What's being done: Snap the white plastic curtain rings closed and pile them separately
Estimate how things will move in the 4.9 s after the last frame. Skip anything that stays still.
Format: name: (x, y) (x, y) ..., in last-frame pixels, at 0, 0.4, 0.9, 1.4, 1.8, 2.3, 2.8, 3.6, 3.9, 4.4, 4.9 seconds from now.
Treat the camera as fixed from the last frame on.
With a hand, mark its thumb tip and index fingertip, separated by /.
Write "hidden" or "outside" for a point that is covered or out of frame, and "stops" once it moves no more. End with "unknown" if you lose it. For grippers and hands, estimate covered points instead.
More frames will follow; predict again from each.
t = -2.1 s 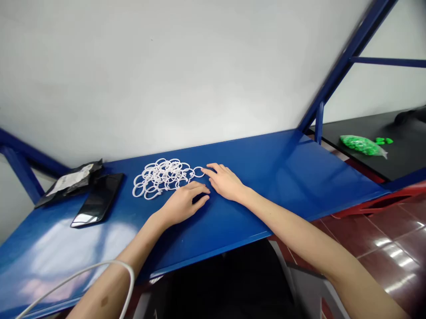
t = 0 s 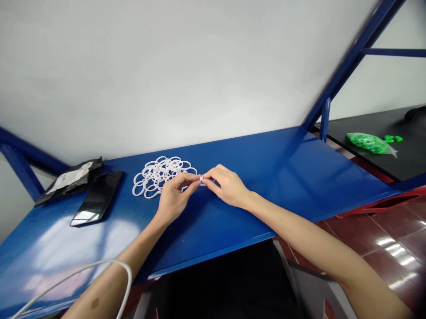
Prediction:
white plastic curtain ring: (202, 181) (203, 184) (225, 163) (246, 160) stops
white plastic curtain ring: (191, 172) (191, 172) (191, 172) (198, 171) (203, 180) (203, 182) (203, 185) (240, 159) (245, 158) stops
white plastic curtain ring: hidden hidden hidden hidden hidden hidden hidden (190, 182) (198, 180) (202, 178) (202, 182)
white plastic curtain ring: hidden hidden hidden hidden hidden hidden hidden hidden (199, 187) (203, 188) (208, 191)
left hand: (202, 181)/(200, 180) (202, 185)/(202, 186) (191, 178)/(192, 172) (198, 180)/(198, 179) (204, 182)/(200, 178) (203, 181)/(202, 180) (203, 185)/(202, 186) (194, 184)/(192, 187) (199, 182)/(199, 185) (203, 186)/(200, 172) (206, 192)/(207, 189)
right hand: (203, 180)/(203, 182) (203, 185)/(203, 188) (226, 162)/(228, 164) (214, 172)/(213, 159) (205, 179)/(206, 179) (204, 182)/(205, 184) (203, 187)/(203, 187) (237, 159)/(240, 158) (205, 188)/(201, 180) (205, 179)/(209, 181) (205, 181)/(207, 183)

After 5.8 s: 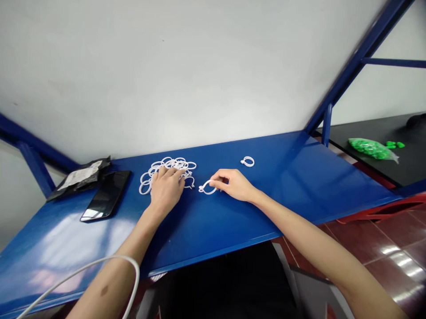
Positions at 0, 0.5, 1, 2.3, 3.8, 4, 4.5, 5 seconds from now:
white plastic curtain ring: (208, 187) (207, 179) (207, 184) (240, 162) (241, 163) (241, 163) hidden hidden
white plastic curtain ring: hidden hidden hidden (193, 182) (208, 187) (208, 185) (238, 162) (239, 161)
left hand: (184, 175)/(186, 172) (203, 178)/(203, 175) (205, 182)/(204, 182) (194, 186)/(195, 188) (206, 189)/(209, 190) (206, 187)/(208, 186) (178, 171)/(179, 168) (199, 178)/(201, 176)
right hand: (209, 184)/(209, 186) (208, 182)/(208, 180) (207, 182)/(207, 184) (235, 161)/(235, 158) (210, 189)/(212, 192) (209, 187)/(209, 188) (237, 160)/(237, 161) (211, 180)/(208, 172)

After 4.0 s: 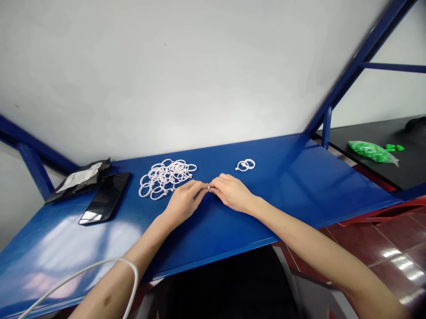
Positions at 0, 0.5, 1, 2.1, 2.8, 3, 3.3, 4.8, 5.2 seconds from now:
white plastic curtain ring: (209, 187) (239, 164) (240, 163) (240, 163) (240, 163) (240, 163) hidden hidden hidden
white plastic curtain ring: hidden hidden (204, 177) (208, 188) (210, 191) (207, 184) (238, 161) hidden hidden
left hand: (207, 189)/(209, 189) (179, 173)/(180, 170) (200, 180)/(201, 178) (207, 186)/(208, 186) (208, 191)/(209, 193) (201, 182)/(203, 179) (173, 173)/(174, 169) (206, 186)/(205, 188) (205, 188)/(208, 191)
right hand: (209, 189)/(210, 191) (237, 162)/(238, 163) (212, 183)/(208, 174) (209, 186)/(208, 190) (212, 189)/(211, 194) (209, 184)/(209, 185) (236, 162)/(236, 161) (209, 188)/(208, 191) (210, 191)/(210, 193)

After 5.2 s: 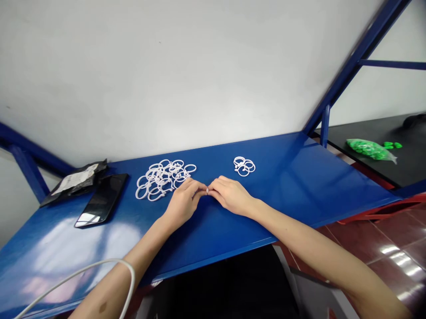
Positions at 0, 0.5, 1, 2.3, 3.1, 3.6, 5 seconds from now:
white plastic curtain ring: (207, 190) (239, 163) hidden hidden hidden hidden hidden
white plastic curtain ring: hidden hidden (192, 184) (209, 189) (234, 160) (226, 160) (226, 160)
white plastic curtain ring: hidden hidden hidden hidden hidden (188, 176) (208, 188)
left hand: (204, 189)/(207, 191) (181, 179)/(177, 176) (188, 179)/(191, 176) (208, 189)/(208, 191) (186, 177)/(187, 168) (188, 178)/(189, 177) (206, 185)/(206, 186)
right hand: (208, 192)/(208, 194) (238, 163)/(238, 162) (213, 182)/(213, 177) (210, 189)/(210, 190) (232, 163)/(231, 163) (224, 169)/(223, 171) (210, 186)/(207, 189)

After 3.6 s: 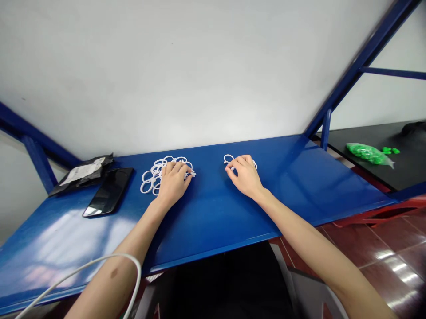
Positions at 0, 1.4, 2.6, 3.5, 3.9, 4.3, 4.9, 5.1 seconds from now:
white plastic curtain ring: (191, 173) (211, 184) hidden hidden hidden hidden hidden hidden
white plastic curtain ring: hidden (189, 171) (195, 173) (210, 186) (210, 187) (225, 164) hidden hidden
white plastic curtain ring: hidden hidden hidden hidden hidden hidden (202, 174) (210, 182)
left hand: (191, 174)/(192, 174) (209, 182)/(208, 183) (195, 177)/(195, 178) (206, 187)/(208, 190) (207, 188)/(210, 192) (192, 174)/(196, 168) (201, 177)/(202, 178) (208, 182)/(209, 180)
right hand: (227, 167)/(225, 169) (213, 183)/(210, 185) (227, 169)/(226, 163) (212, 188)/(211, 191) (211, 189)/(212, 193) (223, 169)/(222, 170) (218, 177)/(213, 170) (214, 182)/(210, 180)

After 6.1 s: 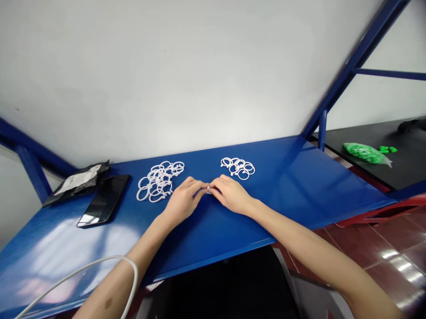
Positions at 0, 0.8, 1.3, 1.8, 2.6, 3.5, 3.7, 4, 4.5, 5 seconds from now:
white plastic curtain ring: hidden (207, 181) (211, 184) (208, 187) (210, 191) (230, 166) hidden hidden hidden hidden
left hand: (206, 189)/(209, 190) (205, 189)/(208, 189) (213, 195)/(213, 187) (205, 187)/(206, 186) (208, 192)/(210, 193) (186, 177)/(185, 176) (188, 177)/(189, 176) (206, 188)/(208, 186) (201, 184)/(202, 184) (202, 193)/(206, 197)
right hand: (209, 191)/(210, 192) (213, 180)/(211, 180) (214, 185)/(210, 180) (211, 187)/(207, 187) (211, 192)/(211, 194) (230, 168)/(229, 166) (223, 173)/(222, 170) (208, 188)/(206, 185) (210, 185)/(206, 184) (208, 195)/(208, 196)

